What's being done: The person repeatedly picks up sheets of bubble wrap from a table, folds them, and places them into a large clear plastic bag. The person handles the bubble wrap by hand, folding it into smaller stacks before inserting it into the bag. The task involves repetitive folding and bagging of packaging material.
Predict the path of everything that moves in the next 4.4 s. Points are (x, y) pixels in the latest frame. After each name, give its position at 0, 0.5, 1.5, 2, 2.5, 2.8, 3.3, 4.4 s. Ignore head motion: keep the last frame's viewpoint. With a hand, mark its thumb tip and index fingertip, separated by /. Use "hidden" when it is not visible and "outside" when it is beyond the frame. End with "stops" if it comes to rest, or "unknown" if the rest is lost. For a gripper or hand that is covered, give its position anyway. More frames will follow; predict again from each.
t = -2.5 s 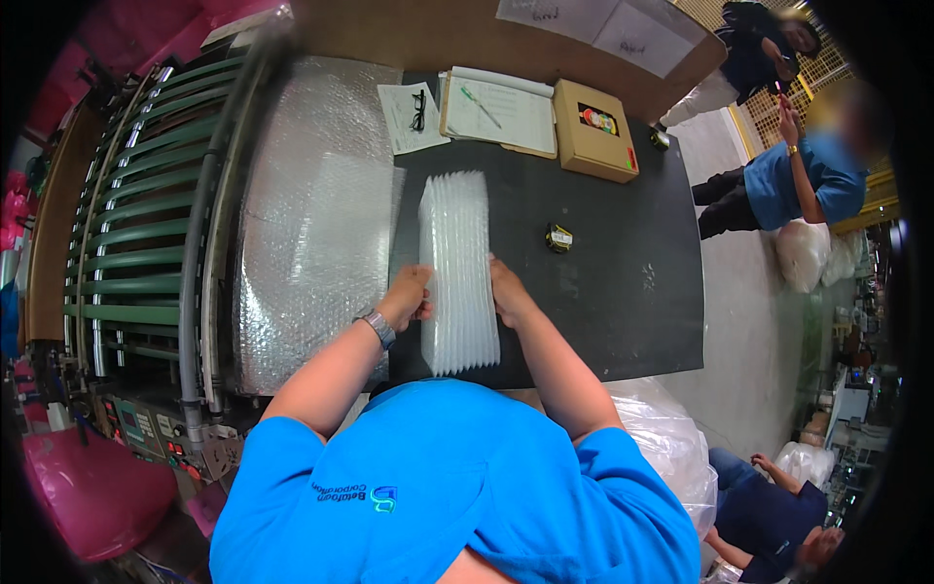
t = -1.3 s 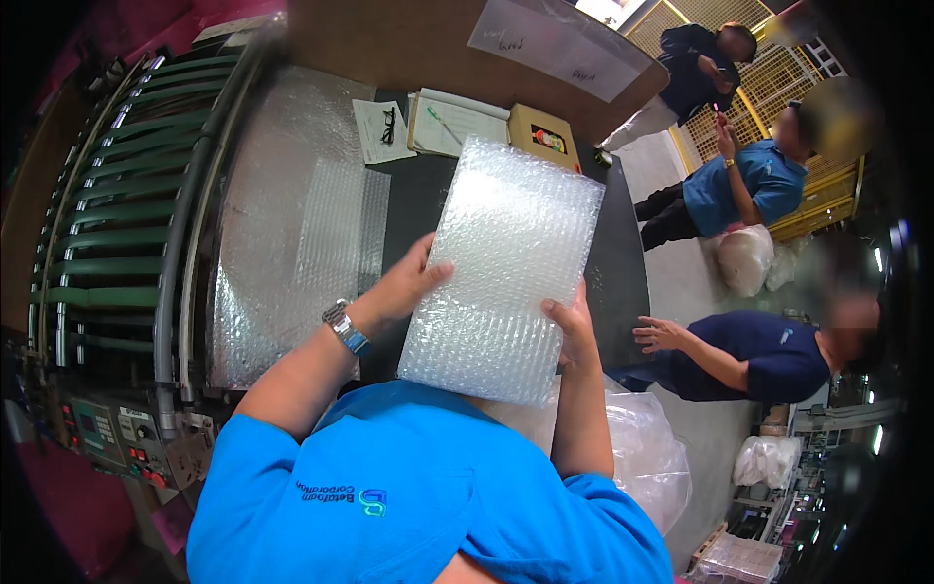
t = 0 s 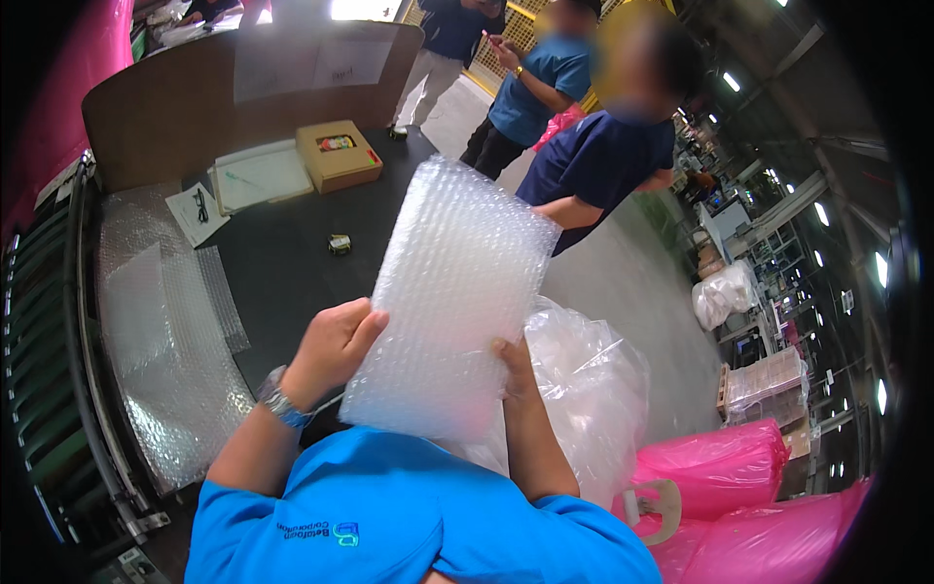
stack of clear bubble wrap sheets: (451, 302) (496, 322) (470, 315) (470, 314) (467, 322) (474, 321) (478, 322) (464, 320)
left hand: (375, 306)/(358, 327) (407, 285)/(406, 310) (403, 290)/(393, 311) (405, 318)/(394, 331) (429, 240)/(412, 265) (393, 202)/(396, 224) (393, 179)/(394, 200) (413, 166)/(407, 179)
right hand: (498, 345)/(496, 302) (550, 359)/(518, 338) (524, 360)/(514, 325) (532, 358)/(512, 327) (524, 371)/(503, 333) (531, 374)/(507, 334) (529, 377)/(512, 335) (517, 378)/(509, 328)

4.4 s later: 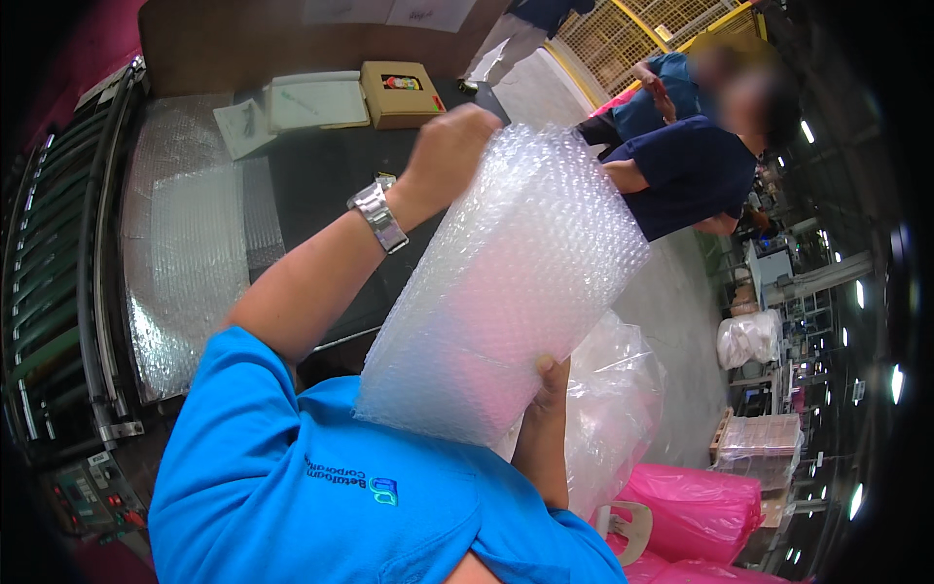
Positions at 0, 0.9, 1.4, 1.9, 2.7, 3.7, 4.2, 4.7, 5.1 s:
left hand: (487, 111)/(477, 124) (497, 146)/(470, 171) (454, 171)/(444, 200) (422, 141)/(421, 166) (433, 184)/(427, 208) (406, 151)/(405, 179) (395, 158)/(394, 187) (428, 271)/(420, 290) (373, 210)/(366, 230)
right hand: (542, 363)/(545, 309) (536, 359)/(549, 304) (550, 364)/(549, 316) (548, 363)/(541, 318) (541, 365)/(537, 315) (541, 365)/(537, 314) (542, 361)/(532, 313) (551, 353)/(532, 313) (561, 350)/(547, 309)

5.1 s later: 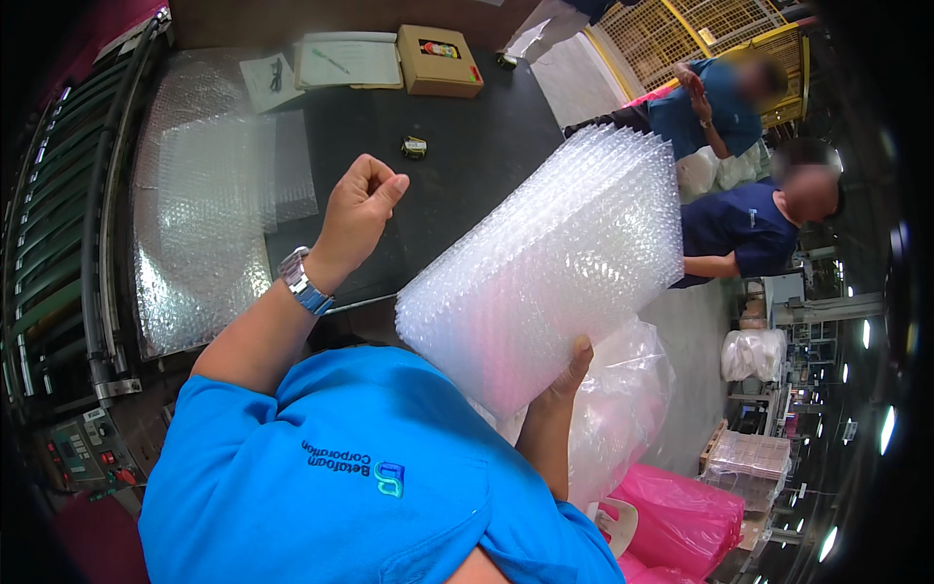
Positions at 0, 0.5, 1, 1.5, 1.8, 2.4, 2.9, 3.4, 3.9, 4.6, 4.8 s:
stack of clear bubble wrap sheets: (549, 269) (563, 271) (564, 269) (563, 268) (566, 272) (558, 277) (552, 268) (557, 261) (560, 263) (573, 269) (560, 260)
left hand: (406, 174)/(396, 194) (410, 197)/(394, 227) (455, 265)/(424, 272) (450, 265)/(422, 268) (394, 202)/(388, 226) (426, 283)/(427, 282) (399, 232)/(408, 215) (396, 218)/(392, 237) (367, 200)/(370, 233) (343, 176)/(348, 176) (391, 227)/(393, 195)
right hand: (583, 342)/(571, 297) (599, 345)/(567, 299) (595, 342)/(561, 294) (599, 342)/(572, 294) (600, 340)/(574, 294) (602, 341)/(564, 289) (595, 339)/(564, 293) (584, 336)/(604, 293) (586, 328)/(593, 292) (601, 331)/(586, 294) (598, 330)/(571, 290)

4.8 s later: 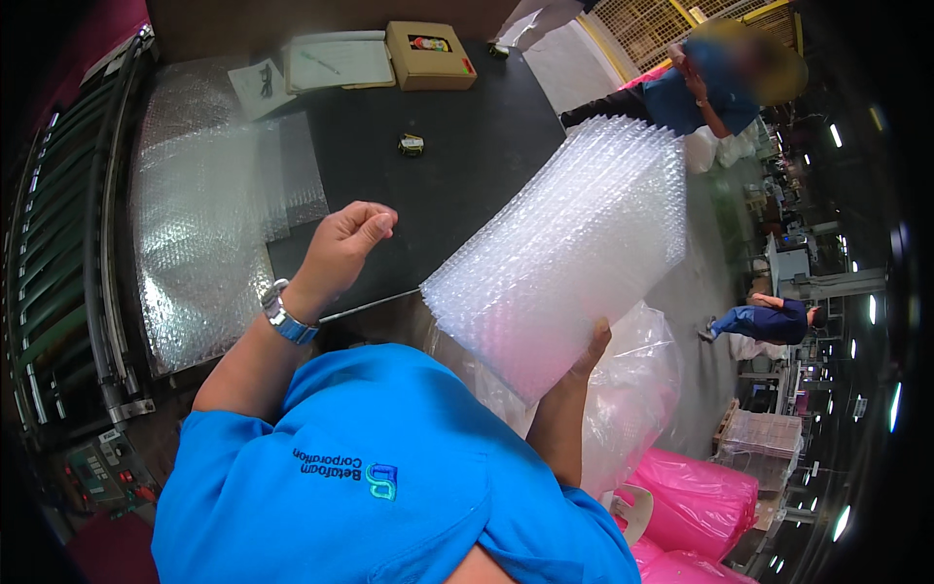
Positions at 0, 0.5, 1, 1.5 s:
stack of clear bubble wrap sheets: (563, 254) (510, 258) (457, 213) (331, 179)
left hand: (392, 232)/(392, 200) (460, 220)/(464, 187) (375, 185)/(410, 190) (243, 206)/(303, 177)
right hand: (605, 323)/(576, 283) (554, 320)/(557, 274) (617, 281)/(577, 217) (546, 248)/(528, 222)

